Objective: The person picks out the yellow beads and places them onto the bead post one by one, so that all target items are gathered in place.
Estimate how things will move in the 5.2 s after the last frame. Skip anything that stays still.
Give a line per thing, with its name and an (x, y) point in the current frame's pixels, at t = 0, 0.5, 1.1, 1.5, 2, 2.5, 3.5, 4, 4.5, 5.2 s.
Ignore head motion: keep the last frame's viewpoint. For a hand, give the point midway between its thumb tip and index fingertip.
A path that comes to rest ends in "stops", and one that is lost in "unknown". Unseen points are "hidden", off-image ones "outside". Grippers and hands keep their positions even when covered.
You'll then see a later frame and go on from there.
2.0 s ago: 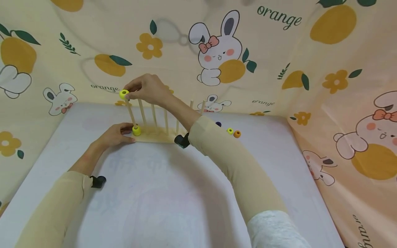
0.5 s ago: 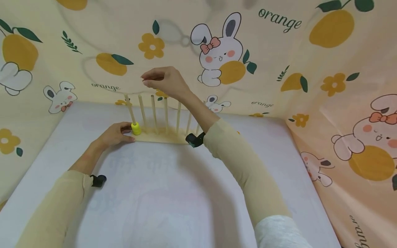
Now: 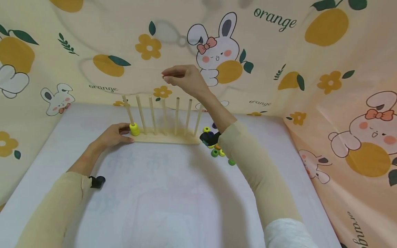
yellow bead: (227, 131) (227, 131) (227, 131) (227, 131) (227, 131) (227, 131) (227, 131) (226, 131) (227, 129) (233, 125)
right hand: (168, 77) (191, 81) (210, 91) (218, 100) (227, 109) (234, 118) (231, 130) (229, 131) (230, 129) (236, 125)

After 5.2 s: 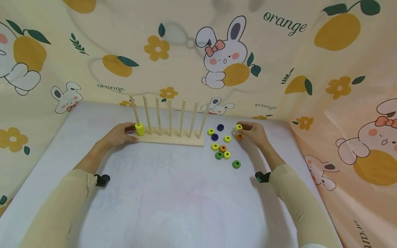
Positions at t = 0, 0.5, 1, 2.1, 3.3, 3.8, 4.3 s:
yellow bead: (239, 127) (241, 122) (240, 117) (222, 105) (204, 90) (193, 87) (179, 86)
right hand: (241, 128) (243, 122) (242, 117) (224, 105) (207, 91) (197, 88) (182, 87)

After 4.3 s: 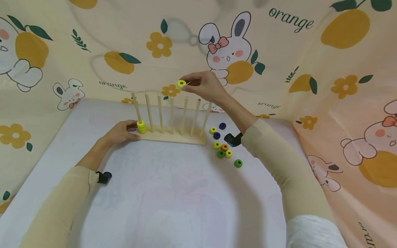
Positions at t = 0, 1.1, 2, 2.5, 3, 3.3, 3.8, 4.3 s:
yellow bead: (182, 84) (156, 81) (137, 84) (131, 87) (131, 90) (132, 93) (133, 95) (140, 121)
right hand: (184, 85) (159, 82) (141, 85) (136, 88) (136, 92) (137, 95) (137, 96) (139, 89)

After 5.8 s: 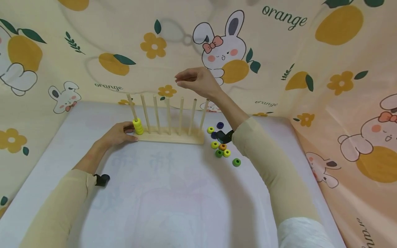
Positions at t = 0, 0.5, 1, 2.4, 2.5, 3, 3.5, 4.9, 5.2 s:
yellow bead: hidden (227, 137) (227, 137) (227, 137) (227, 137) (227, 137) (227, 137) (230, 126) (231, 121)
right hand: (181, 81) (197, 85) (216, 98) (231, 127) (232, 129) (232, 135) (230, 137) (233, 126) (233, 120)

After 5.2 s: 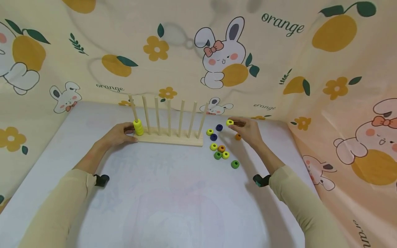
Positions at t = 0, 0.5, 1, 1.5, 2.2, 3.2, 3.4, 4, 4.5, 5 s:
yellow bead: (230, 123) (228, 113) (223, 103) (216, 94) (199, 84) (164, 81) (157, 80) (138, 84) (129, 89) (129, 94)
right hand: (232, 123) (231, 113) (226, 104) (219, 96) (202, 86) (168, 82) (160, 81) (142, 85) (133, 91) (134, 95)

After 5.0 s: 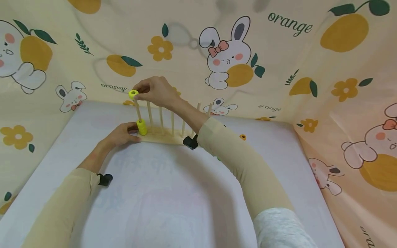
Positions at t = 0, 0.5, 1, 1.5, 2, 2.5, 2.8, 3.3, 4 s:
yellow bead: (133, 94) (134, 97) (140, 119) stops
right hand: (138, 95) (138, 98) (140, 92) (148, 81) (171, 79) (193, 83) (203, 91) (223, 108) (239, 135)

